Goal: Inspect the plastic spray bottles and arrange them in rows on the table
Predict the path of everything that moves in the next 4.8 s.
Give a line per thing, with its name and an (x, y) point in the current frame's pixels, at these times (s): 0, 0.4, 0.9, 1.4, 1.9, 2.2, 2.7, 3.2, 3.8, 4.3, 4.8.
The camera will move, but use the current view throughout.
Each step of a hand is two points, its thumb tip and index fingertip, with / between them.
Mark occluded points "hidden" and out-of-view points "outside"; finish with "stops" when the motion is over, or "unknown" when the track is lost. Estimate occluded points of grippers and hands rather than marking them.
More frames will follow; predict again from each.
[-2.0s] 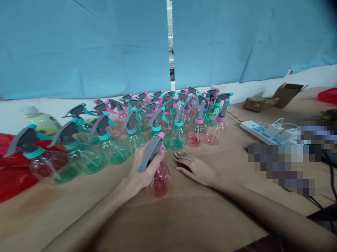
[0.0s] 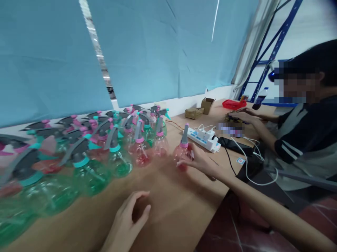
pink spray bottle: (183, 153) (179, 142) (175, 138) (179, 142) stops
left hand: (145, 205)/(146, 197) (162, 179)/(164, 176) (157, 177)/(159, 174) (140, 185)/(142, 179) outside unknown
right hand: (180, 162)/(183, 149) (177, 147)/(179, 134) (173, 143)/(175, 131) (178, 153)/(182, 134) outside/(61, 236) outside outside outside outside/(69, 250) outside/(69, 229) outside/(80, 219)

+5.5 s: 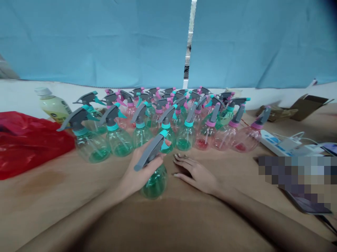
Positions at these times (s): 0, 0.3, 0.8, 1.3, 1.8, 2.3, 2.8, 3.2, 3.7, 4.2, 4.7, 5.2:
left hand: (161, 156)/(167, 142) (161, 156)/(168, 143) (161, 155)/(168, 148) (161, 155)/(167, 149) (162, 155)/(170, 144) (164, 155)/(169, 143) (163, 155)/(169, 144) (162, 155)/(167, 150) (162, 153)/(167, 148) (163, 153)/(169, 145) (163, 152)/(169, 143) (164, 152)/(170, 143)

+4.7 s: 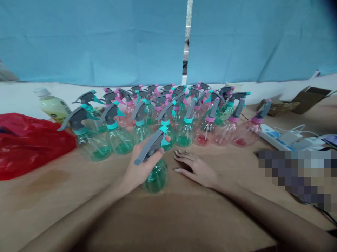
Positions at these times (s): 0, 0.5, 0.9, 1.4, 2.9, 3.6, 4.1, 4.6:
left hand: (163, 149)/(168, 139) (163, 149)/(169, 139) (162, 150)/(166, 146) (161, 150)/(168, 141) (160, 152)/(167, 149) (160, 152)/(168, 143) (164, 153)/(171, 133) unknown

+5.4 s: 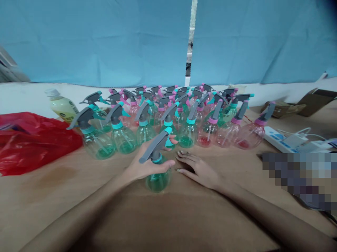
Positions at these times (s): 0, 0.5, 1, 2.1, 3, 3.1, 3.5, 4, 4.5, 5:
green spray bottle: (158, 170) (158, 171) (160, 170) (108, 183) (66, 155) (67, 155) (65, 154) (65, 147) stops
green spray bottle: (97, 140) (97, 140) (97, 140) (97, 140) (101, 145) (101, 145) (97, 156) (129, 185) (166, 180) (164, 169)
left hand: (173, 162)/(175, 138) (172, 153)/(172, 147) (173, 154)/(173, 137) (104, 193)/(98, 172) (60, 159)/(55, 147) (61, 157)/(56, 146) (59, 157)/(50, 144) (110, 197)/(104, 164) (178, 157)/(181, 142) (171, 149)/(179, 135)
right hand: (180, 173)/(176, 158) (180, 173)/(175, 158) (180, 173)/(176, 158) (176, 176)/(173, 164) (81, 153)/(100, 134) (82, 151)/(100, 131) (72, 166)/(96, 142) (109, 207)/(127, 177) (157, 197)/(167, 160) (184, 181)/(179, 162)

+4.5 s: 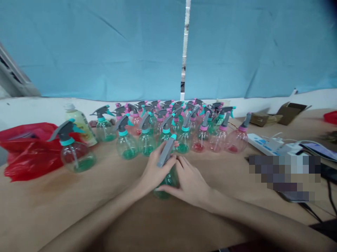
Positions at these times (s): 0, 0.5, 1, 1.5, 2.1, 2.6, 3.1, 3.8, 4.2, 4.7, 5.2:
green spray bottle: (165, 178) (164, 169) (161, 167) stops
left hand: (175, 155)/(178, 144) (169, 150)/(175, 138) (165, 149)/(173, 138) (165, 149)/(173, 142) (165, 149)/(172, 140) (165, 148)/(170, 146) (167, 148)/(172, 139) (166, 149)/(172, 139) (167, 148)/(172, 140) (166, 148)/(172, 146) (166, 149)/(174, 138)
right hand: (159, 189)/(167, 160) (182, 180)/(177, 165) (179, 174)/(172, 165) stops

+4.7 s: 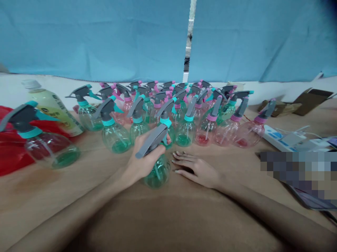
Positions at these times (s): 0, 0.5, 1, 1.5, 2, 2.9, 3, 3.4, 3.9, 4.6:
left hand: (162, 146)/(170, 143) (162, 147)/(173, 133) (162, 146)/(171, 130) (163, 146)/(171, 130) (162, 147)/(173, 137) (162, 146)/(172, 131) (163, 146)/(172, 131) (164, 146)/(172, 131) (163, 146)/(171, 132) (163, 146)/(172, 138)

